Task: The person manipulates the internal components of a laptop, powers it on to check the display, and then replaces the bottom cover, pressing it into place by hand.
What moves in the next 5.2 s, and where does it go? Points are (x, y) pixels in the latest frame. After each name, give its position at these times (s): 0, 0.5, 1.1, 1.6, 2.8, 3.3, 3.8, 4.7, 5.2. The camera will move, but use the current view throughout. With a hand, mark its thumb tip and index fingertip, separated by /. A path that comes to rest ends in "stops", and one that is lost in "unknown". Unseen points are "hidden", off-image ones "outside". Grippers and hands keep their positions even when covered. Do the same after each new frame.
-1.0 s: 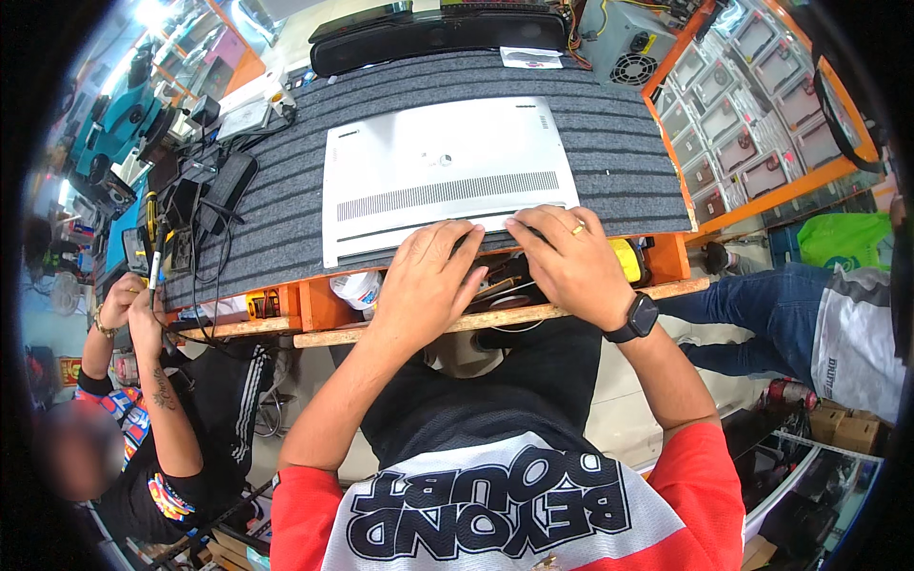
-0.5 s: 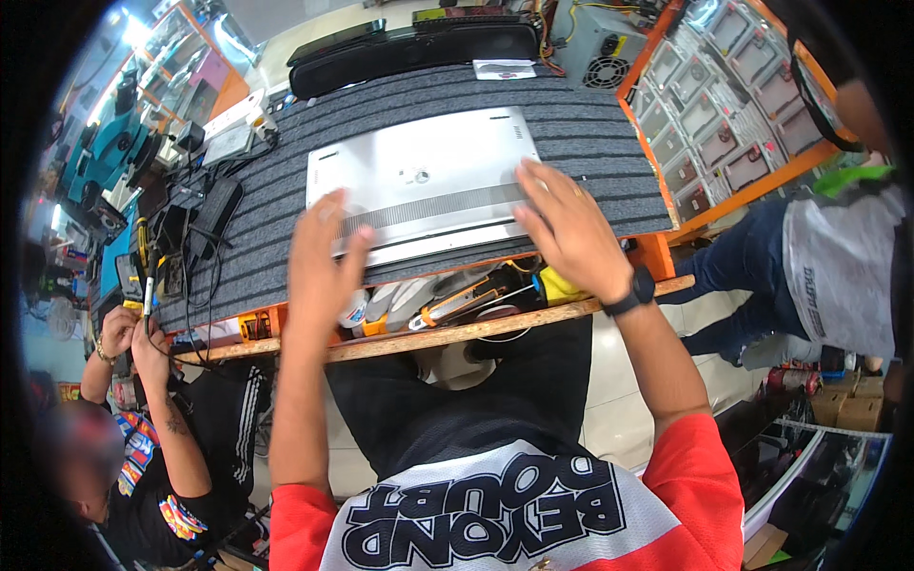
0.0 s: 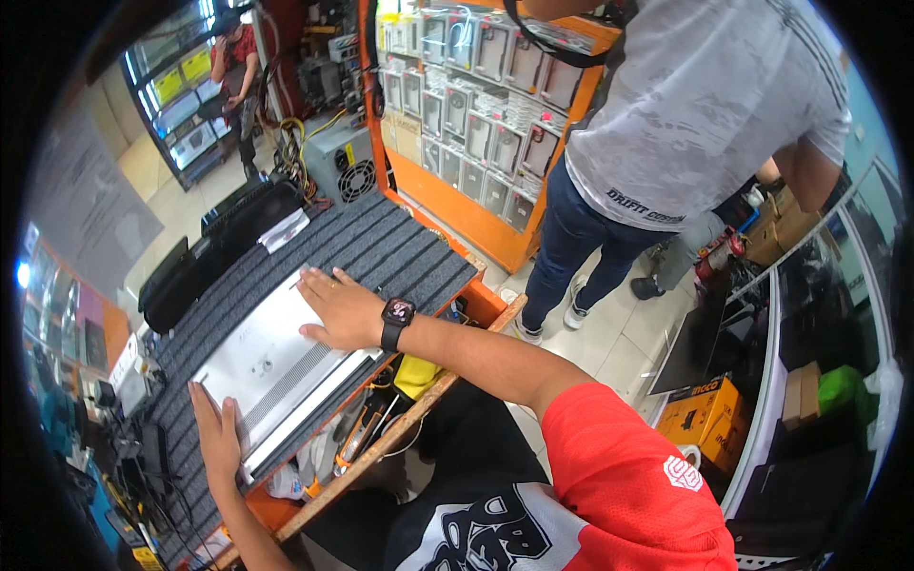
silver laptop: (278, 364) (284, 360) (282, 362) (284, 370) (282, 366) (270, 360) (270, 362) (261, 365) (249, 365)
left hand: (225, 402)/(197, 386) (254, 351)/(235, 327) (232, 360)/(216, 342) (210, 382)/(195, 367) (238, 467)/(218, 443) (201, 402)/(193, 403) (199, 390)/(196, 392) (180, 391)/(176, 387) (154, 417)/(140, 409)
right hand: (306, 331)/(305, 283) (278, 324)/(278, 287) (291, 306)/(289, 273) (298, 301)/(296, 267) (359, 349)/(352, 327) (316, 307)/(331, 298) (303, 298)/(322, 289) (307, 258)/(315, 257) (300, 270)/(307, 255)

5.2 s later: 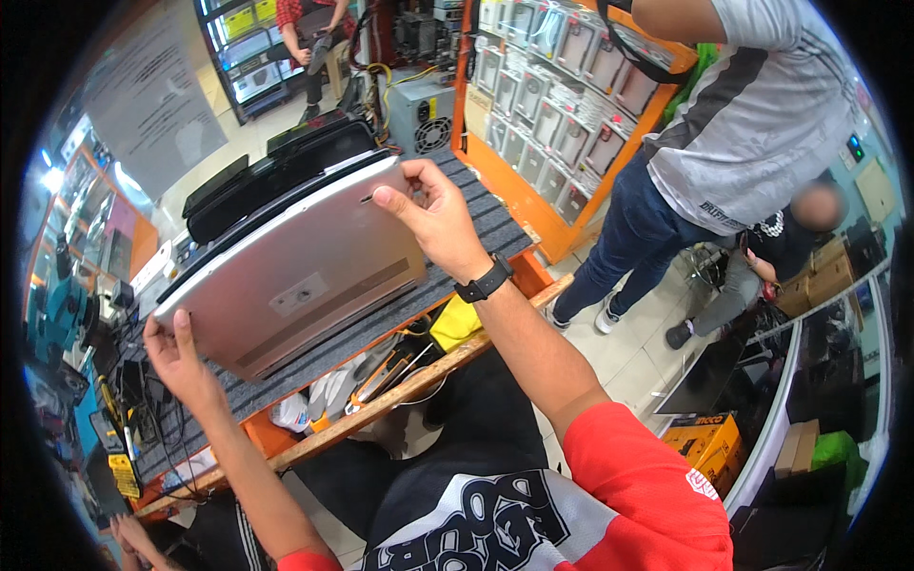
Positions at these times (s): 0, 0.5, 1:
silver laptop: (296, 278) (325, 279) (329, 282)
left hand: (175, 315)/(161, 307) (268, 284)/(245, 269) (279, 281)/(256, 271)
right hand: (377, 194)/(382, 184) (397, 220)/(412, 201) (325, 219)/(319, 206)

